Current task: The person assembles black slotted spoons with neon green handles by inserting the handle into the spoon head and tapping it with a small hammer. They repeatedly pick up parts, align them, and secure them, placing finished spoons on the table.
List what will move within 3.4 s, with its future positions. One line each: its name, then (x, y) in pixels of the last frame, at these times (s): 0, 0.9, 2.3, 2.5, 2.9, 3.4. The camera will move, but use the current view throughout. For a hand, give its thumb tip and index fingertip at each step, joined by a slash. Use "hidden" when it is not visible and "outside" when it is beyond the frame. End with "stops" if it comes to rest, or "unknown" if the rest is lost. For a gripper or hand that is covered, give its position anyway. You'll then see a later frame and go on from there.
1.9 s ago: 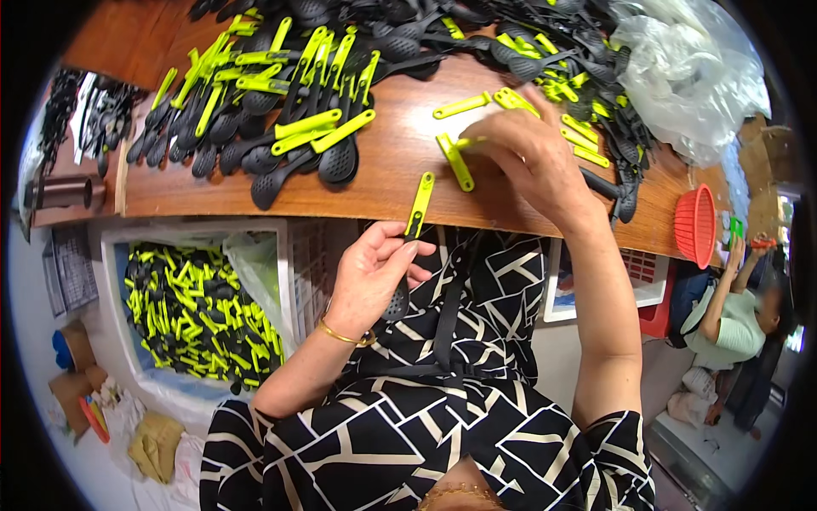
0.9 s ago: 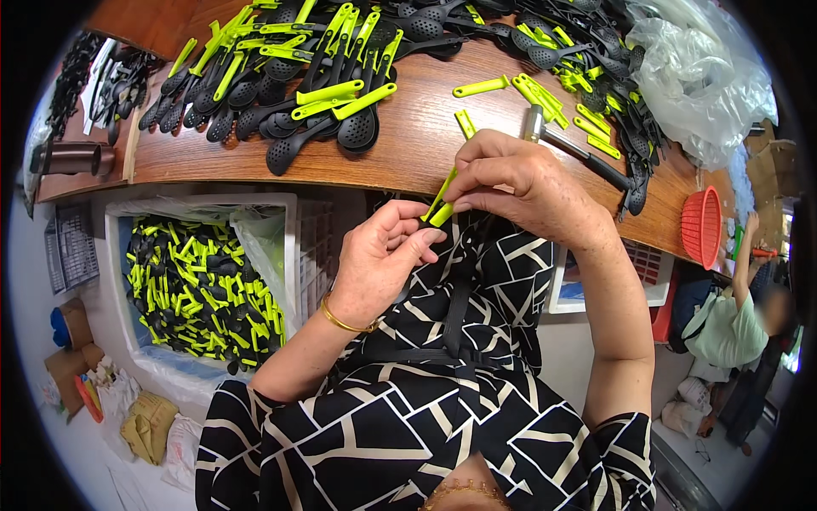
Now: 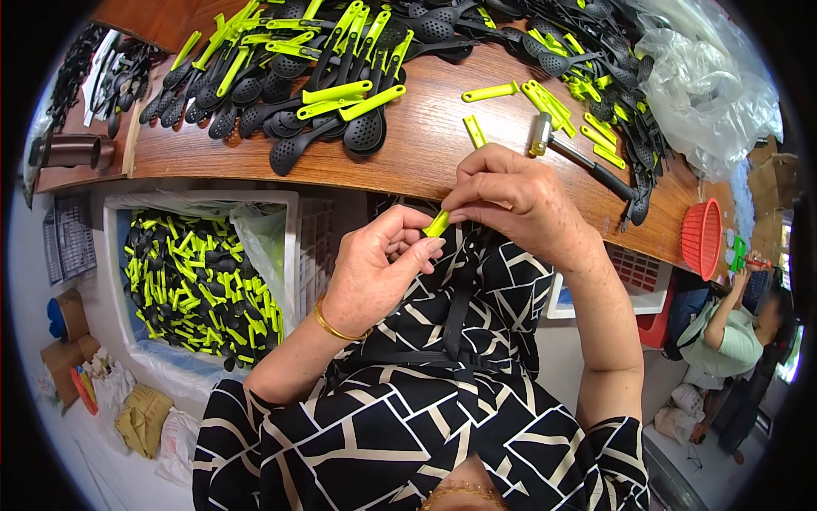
small hammer with black grip: (576, 157) (576, 157) (506, 171) (507, 182) (566, 151) (574, 154)
black slotted spoon with green handle: (423, 239) (355, 259) (417, 211) (401, 218) hidden hidden
neon green handle cover: (440, 221) (369, 232) (429, 173) (414, 180) hidden hidden
left hand: (435, 242)/(433, 230) (359, 256)/(360, 248) (423, 201)/(435, 213) (399, 216)/(410, 211) (230, 296)/(216, 290) (331, 154)/(332, 110)
right hand: (459, 217)/(451, 200) (358, 253)/(355, 231) (527, 189)/(505, 161) (524, 194)/(508, 172) (561, 152)/(555, 131) (418, 94)/(404, 82)

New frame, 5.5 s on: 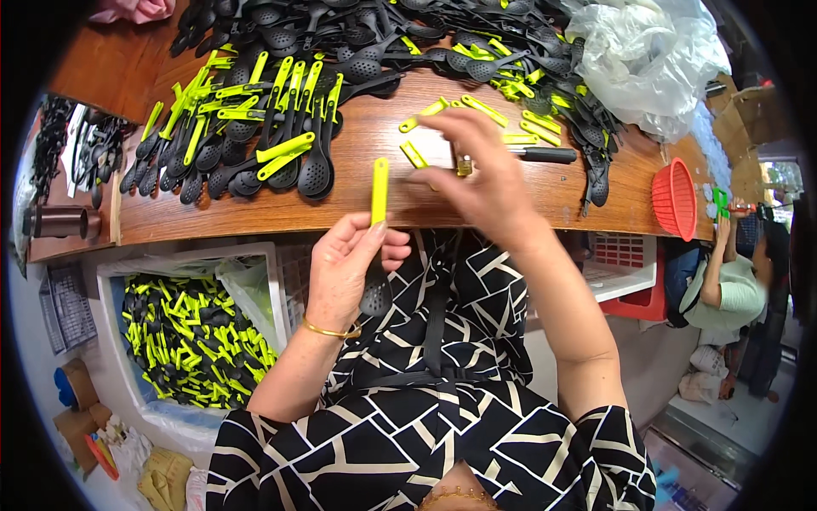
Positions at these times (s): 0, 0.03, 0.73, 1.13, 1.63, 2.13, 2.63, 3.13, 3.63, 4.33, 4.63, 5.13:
small hammer with black grip: (517, 155) (517, 155) (429, 202) (462, 183) (530, 148) (546, 158) (546, 158) (546, 158) (546, 158) (536, 157) (444, 200) (506, 178)
black slotted spoon with green handle: (377, 235) (374, 239) (375, 240) (362, 245) hidden hidden hidden hidden hidden hidden hidden hidden
neon green handle cover: (379, 192) (374, 196) (369, 194) (359, 203) hidden hidden hidden hidden hidden hidden hidden hidden
black slotted spoon with green handle: (251, 162) (251, 162) (251, 162) (251, 162) (251, 162) (251, 160) (238, 144) (343, 200) (361, 234) (357, 237) (364, 238) (250, 306)
neon green handle cover: (419, 164) (419, 164) (419, 164) (419, 164) (419, 164) (430, 156) (417, 158) (364, 174) (391, 205) (360, 199) (368, 197) (239, 276)
left hand: (379, 225)/(387, 219) (376, 230)/(384, 222) (377, 237)/(394, 237) (357, 242)/(374, 240) (192, 301)/(177, 288) (260, 168)/(266, 139) (233, 153)/(237, 124) (356, 204)/(361, 182) (372, 232)/(374, 227) (356, 228)/(376, 243) (367, 229)/(384, 244) (248, 302)/(257, 295)
right hand: (429, 173)/(431, 133) (445, 167)/(449, 127) (458, 206)/(427, 192) (481, 192)/(461, 173) (511, 151)/(511, 142) (443, 166)/(439, 153) (429, 165)/(422, 147) (394, 173)/(392, 157) (395, 213)/(395, 160) (536, 165)/(540, 150) (452, 202)/(416, 185) (508, 172)/(501, 156)

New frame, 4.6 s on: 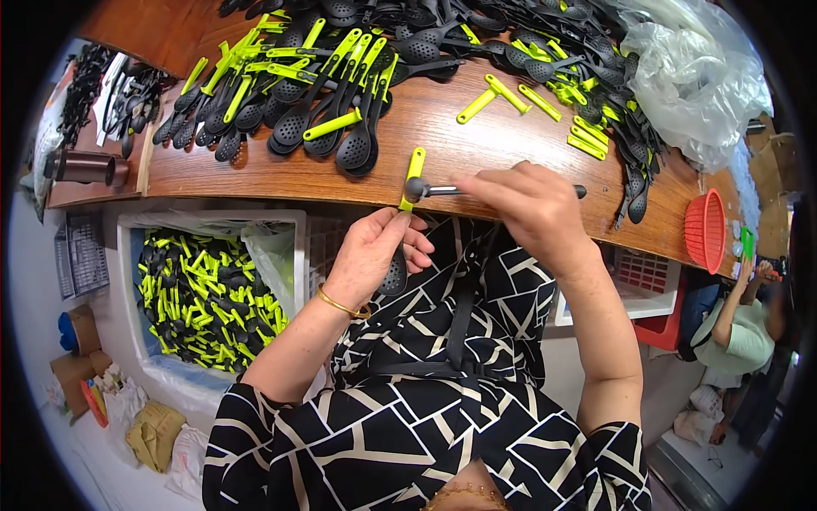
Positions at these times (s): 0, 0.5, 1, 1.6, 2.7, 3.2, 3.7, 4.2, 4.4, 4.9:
small hammer with black grip: (492, 190) (551, 179) (549, 180) (549, 180) (549, 180) (549, 180) (549, 180) (549, 180) (549, 180) (505, 168)
black slotted spoon with green handle: (402, 218) (272, 273) hidden hidden hidden hidden hidden hidden hidden hidden
neon green handle cover: (412, 178) (266, 242) hidden hidden hidden hidden hidden hidden hidden hidden
black slotted spoon with green handle: hidden hidden hidden (377, 108) (393, 106) (415, 116) (452, 126) (434, 147) (409, 195) (389, 217)
neon green handle cover: hidden hidden hidden hidden (583, 147) (568, 136) (480, 125) (473, 128) (446, 159) (398, 176)
left hand: (406, 209)/(421, 228) (271, 269)/(281, 263) (239, 215)/(235, 191) (329, 134)/(332, 118) (388, 119)/(395, 84) (418, 128)/(420, 102) (454, 145)/(457, 124) (447, 152)/(447, 143) (424, 188)/(425, 184) (398, 205)/(410, 225)
right hand: (496, 195)/(464, 172) (553, 173)/(548, 156) (514, 99)/(514, 87) (531, 115)/(530, 103) (573, 152)/(578, 143) (571, 148)/(568, 132) (500, 131)/(491, 113) (481, 140)/(480, 93) (496, 175)/(510, 111) (503, 180)/(488, 156)

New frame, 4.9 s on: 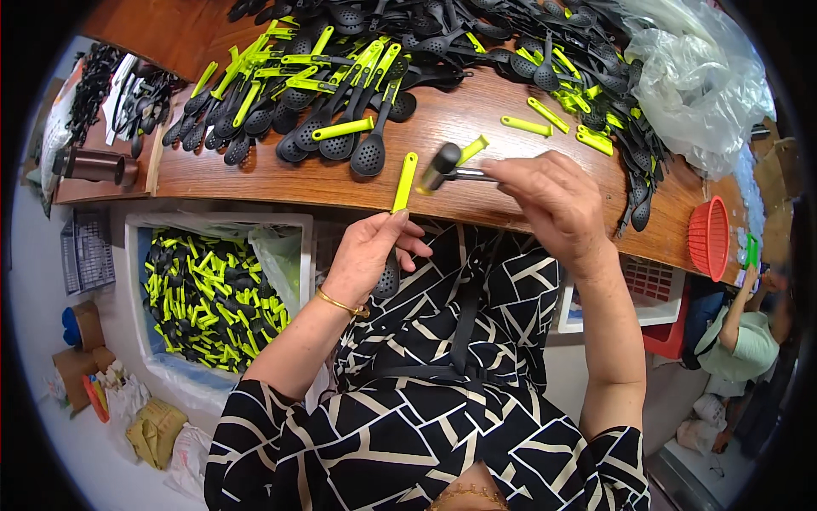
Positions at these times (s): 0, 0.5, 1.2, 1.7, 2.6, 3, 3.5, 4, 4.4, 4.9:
small hammer with black grip: (508, 176) (482, 192) (594, 183) (594, 183) (594, 183) (594, 183) (594, 183) (594, 183) (579, 187) (466, 184)
black slotted spoon with green handle: hidden hidden (382, 111) (394, 105) (459, 115) (455, 136) (457, 145) (442, 193) (386, 218) (388, 223)
neon green handle cover: hidden hidden (587, 96) (558, 97) (498, 91) (484, 106) (493, 116) (470, 162) (391, 179) (393, 193)
neon green handle cover: (342, 129) (342, 129) (342, 129) (380, 161) (432, 210) (470, 290) stops
left hand: (404, 211)/(416, 230) (402, 213)/(417, 222) (203, 274)/(189, 264) (400, 109)/(381, 101) (466, 123)/(474, 106) (466, 136)/(476, 131) (470, 146)/(478, 130) (451, 187)/(460, 184) (391, 207)/(405, 224) (395, 211)/(411, 228)
right hand: (507, 188)/(493, 165) (481, 198)/(453, 183) (563, 119)/(566, 111) (551, 112)/(555, 88) (496, 96)/(507, 61) (486, 102)/(492, 77) (505, 106)/(494, 74) (491, 160)/(495, 117) (566, 188)/(566, 175) (451, 191)/(412, 171)

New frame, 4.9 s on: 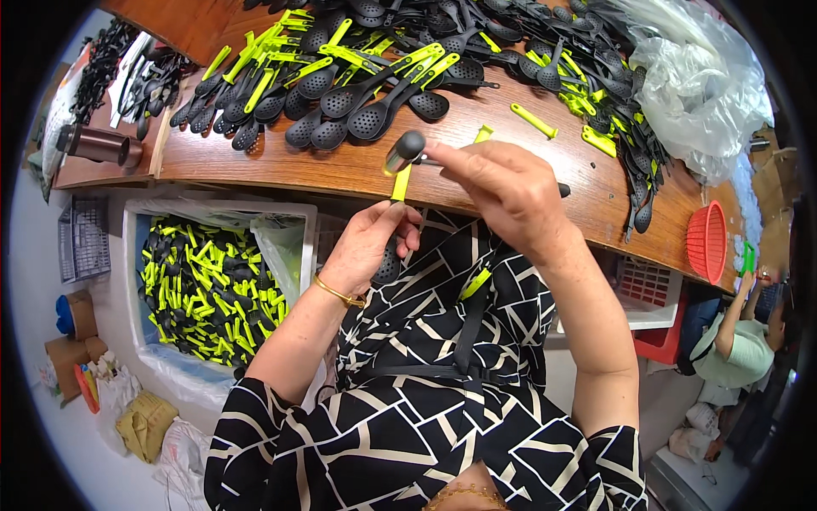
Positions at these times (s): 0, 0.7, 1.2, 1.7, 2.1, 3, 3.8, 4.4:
small hammer with black grip: (479, 170) (594, 169) (601, 178) stops
black slotted spoon with green handle: hidden hidden (386, 74) (424, 71) (433, 68) (447, 157) (387, 217) hidden
neon green handle cover: hidden hidden hidden (590, 135) (591, 141) (494, 135) (413, 193) hidden
left hand: (403, 200)/(418, 218) (226, 298)/(230, 298) (409, 105)/(406, 86) (433, 95)/(427, 81) (429, 80)/(430, 69) (453, 151)/(462, 140) (384, 219)/(392, 204) (259, 377)/(254, 379)
right hand: (460, 180)/(424, 157) (588, 163)/(589, 155) (575, 125)/(576, 118) (600, 147)/(603, 139) (601, 141)/(603, 132) (498, 134)/(498, 94) (406, 207)/(406, 191) (565, 111)/(565, 104)

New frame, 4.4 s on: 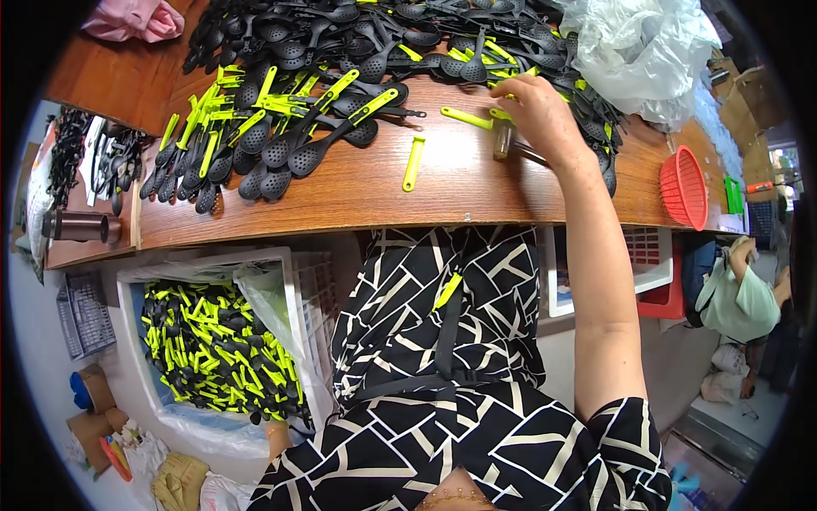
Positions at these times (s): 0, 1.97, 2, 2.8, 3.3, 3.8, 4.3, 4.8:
neon green handle cover: (447, 291) (447, 291) (447, 291) (447, 291) (447, 291) (447, 291) (473, 242) (515, 191)
black slotted spoon with green handle: (343, 128) (352, 245) (352, 245) (374, 234) (352, 276) hidden hidden hidden
neon green handle cover: (506, 116) (375, 218) (374, 218) (416, 241) (385, 274) hidden hidden hidden
left hand: (275, 417)/(270, 419) (368, 238)/(368, 234) (365, 242)/(366, 238) (377, 259)/(369, 239) (358, 291)/(358, 275) (274, 398)/(272, 405) (200, 268)/(183, 251) (448, 66)/(454, 51)
right hand: (502, 101)/(501, 94) (374, 225)/(370, 208) (369, 231)/(366, 212) (396, 266)/(391, 247) (375, 302)/(370, 270) (470, 277)/(463, 269) (468, 255)/(460, 247) (507, 197)/(513, 191)

